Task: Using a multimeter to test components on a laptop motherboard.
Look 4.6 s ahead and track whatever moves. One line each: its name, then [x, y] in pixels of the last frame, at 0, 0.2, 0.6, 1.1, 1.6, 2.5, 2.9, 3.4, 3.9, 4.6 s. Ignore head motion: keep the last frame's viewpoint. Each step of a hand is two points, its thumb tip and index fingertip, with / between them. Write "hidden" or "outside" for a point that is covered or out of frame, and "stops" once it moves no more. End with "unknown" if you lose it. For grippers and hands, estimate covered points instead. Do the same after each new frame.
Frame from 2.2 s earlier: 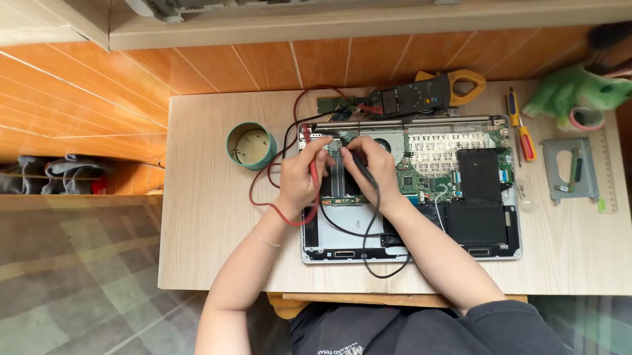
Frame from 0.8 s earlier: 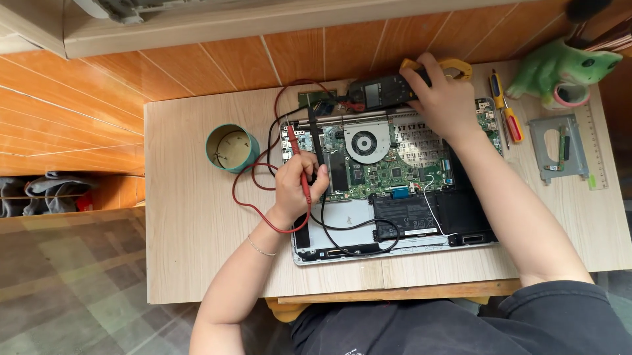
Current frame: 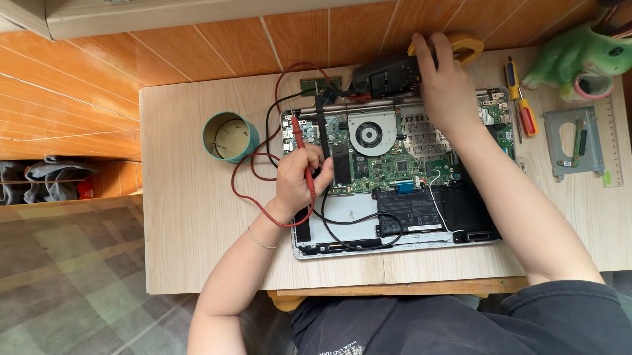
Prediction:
red multimeter probe: [305, 163] [305, 164] [305, 165] [364, 206] [355, 166] [365, 178] stops
black multimeter probe: [323, 135] [323, 136] [324, 139] [395, 197] [467, 163] [461, 188] [459, 188] [456, 187] stops
left hand: [332, 160]/[312, 166] [331, 160]/[312, 166] [331, 163]/[313, 168] [383, 232]/[369, 225] [373, 168]/[377, 156] [384, 179]/[373, 174] stops
right hand: [428, 79]/[420, 38] [422, 87]/[417, 39] [423, 91]/[427, 44] [392, 202]/[385, 191] [451, 159]/[443, 140] [434, 176]/[435, 177] [431, 176]/[431, 177] stops

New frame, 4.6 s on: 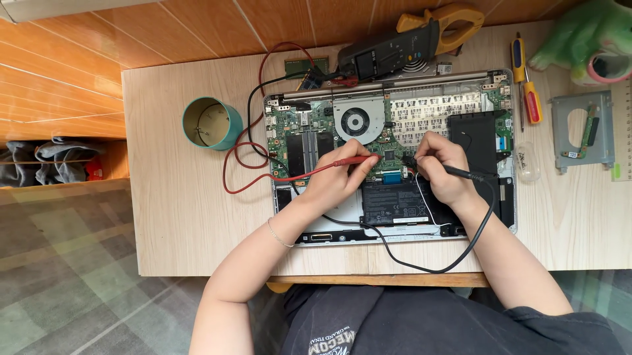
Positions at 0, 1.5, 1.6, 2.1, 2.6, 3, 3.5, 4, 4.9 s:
red multimeter probe: [355, 160] [369, 181] [369, 181] [370, 179] [371, 179] [371, 178] [371, 176] [370, 175] [365, 166]
black multimeter probe: [447, 169] [442, 174] [441, 174] [448, 168] [442, 133] [440, 130] [430, 128] [434, 133] [435, 136]
left hand: [375, 162]/[365, 158] [385, 177]/[374, 173] [385, 177]/[374, 173] [387, 177]/[371, 172] [388, 175]/[373, 171] [387, 175]/[372, 171] [387, 173]/[371, 170] [387, 172]/[372, 167] [385, 168]/[373, 162]
right hand: [422, 159]/[423, 162] [418, 159]/[417, 159] [418, 159]/[417, 158] [422, 155]/[421, 156] [414, 131]/[411, 139] [412, 127]/[411, 136] [402, 125]/[407, 133] stops

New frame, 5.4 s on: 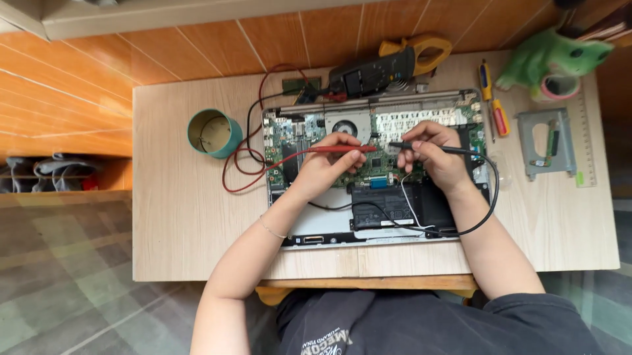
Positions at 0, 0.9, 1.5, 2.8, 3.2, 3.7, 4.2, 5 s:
red multimeter probe: [342, 149] [318, 157] [147, 278] [323, 203] [351, 197] [324, 154] [342, 174] [340, 164]
black multimeter probe: [434, 148] [472, 146] [462, 292] [427, 239] [427, 222] [410, 190] [412, 188] [409, 181]
left hand: [356, 153]/[358, 146] [335, 146]/[322, 140] [174, 242]/[170, 259] [339, 201]/[338, 196] [366, 217]/[357, 201] [331, 154]/[348, 155] [359, 175]/[346, 170] [357, 167]/[345, 165]
right hand: [416, 143]/[407, 139] [445, 127]/[456, 124] [425, 297]/[431, 306] [405, 228]/[403, 212] [402, 217]/[410, 203] [386, 178]/[386, 166] [383, 175]/[394, 170] [375, 172]/[389, 175]

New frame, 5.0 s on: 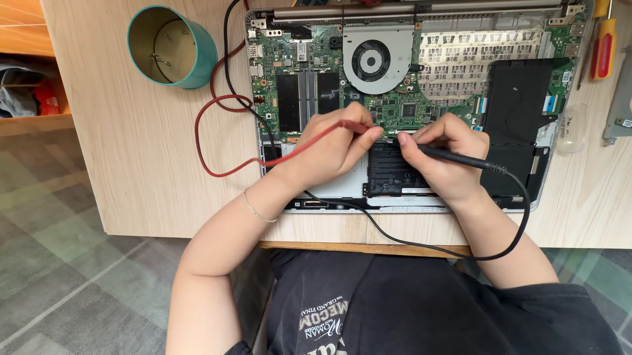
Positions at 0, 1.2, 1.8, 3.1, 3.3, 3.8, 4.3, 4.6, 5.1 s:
red multimeter probe: [357, 127] [354, 108] [354, 107] [357, 108] [356, 110] [358, 114] [350, 171] [348, 184] [348, 187]
black multimeter probe: [446, 155] [446, 137] [445, 136] [442, 137] [441, 138] [439, 145] [453, 157] [444, 173] [442, 177]
left hand: [381, 134]/[363, 128] [374, 115]/[361, 115] [375, 115]/[362, 114] [377, 118]/[364, 115] [376, 119]/[364, 116] [378, 124]/[363, 120] [377, 156]/[355, 159] [372, 166]/[357, 167] [373, 169]/[358, 167]
right hand: [402, 137]/[420, 143] [400, 124]/[418, 140] [398, 124]/[418, 139] [396, 128]/[415, 140] [395, 129]/[415, 141] [394, 134]/[414, 144] [418, 138]/[427, 141] [407, 148]/[423, 158] [405, 150]/[423, 162]

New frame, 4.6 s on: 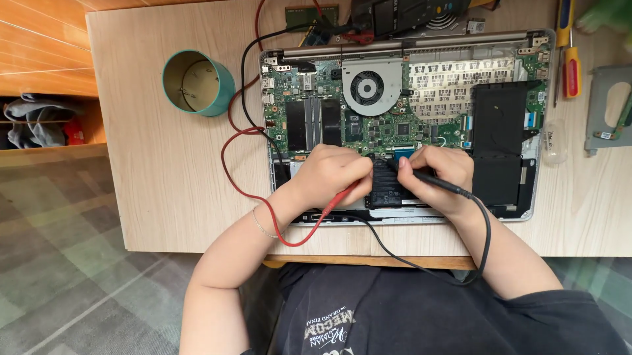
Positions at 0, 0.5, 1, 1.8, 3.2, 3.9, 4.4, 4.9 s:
red multimeter probe: [347, 190] [347, 193] [354, 198] [352, 198] [352, 194] [353, 192] [354, 193] [342, 174]
black multimeter probe: [433, 180] [431, 184] [430, 182] [426, 192] [424, 194] [424, 193] [421, 195] [454, 196]
right hand: [399, 159]/[414, 168] [397, 161]/[414, 171] [396, 159]/[413, 169] [393, 164]/[410, 176] [392, 166]/[410, 177] [391, 165]/[410, 178] [392, 166]/[411, 178] [420, 169]/[432, 176]

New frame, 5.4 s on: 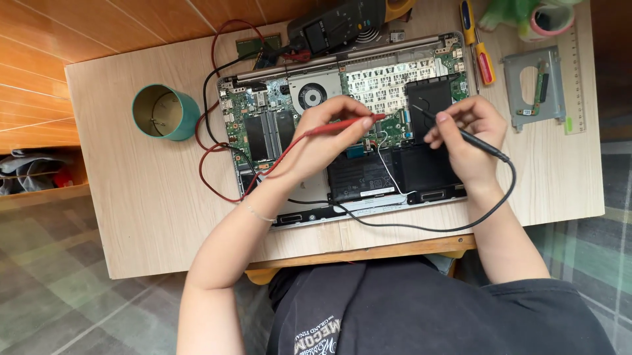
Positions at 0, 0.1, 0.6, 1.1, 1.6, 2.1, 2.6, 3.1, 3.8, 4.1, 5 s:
black multimeter probe: [471, 139] [459, 136] [412, 171] [410, 178] [442, 158] [441, 143] [442, 142] [433, 146] [437, 132] [442, 134] [403, 166]
left hand: [368, 123]/[365, 118] [370, 111]/[368, 112] [356, 104]/[345, 110] [370, 113]/[367, 114] [373, 120]/[362, 122] [366, 117]/[350, 124] [367, 118]/[350, 124] [367, 119]/[350, 125] [367, 118]/[351, 123] [368, 120]/[352, 122] [363, 115]/[350, 118]
right hand: [441, 114]/[447, 115] [431, 111]/[437, 114] [382, 165]/[387, 162] [379, 177]/[385, 171] [413, 146]/[418, 145] [406, 128]/[418, 130] [405, 127]/[415, 132] [399, 131]/[408, 136] [412, 117]/[406, 115] [399, 119]/[407, 119] [381, 133]/[392, 145]

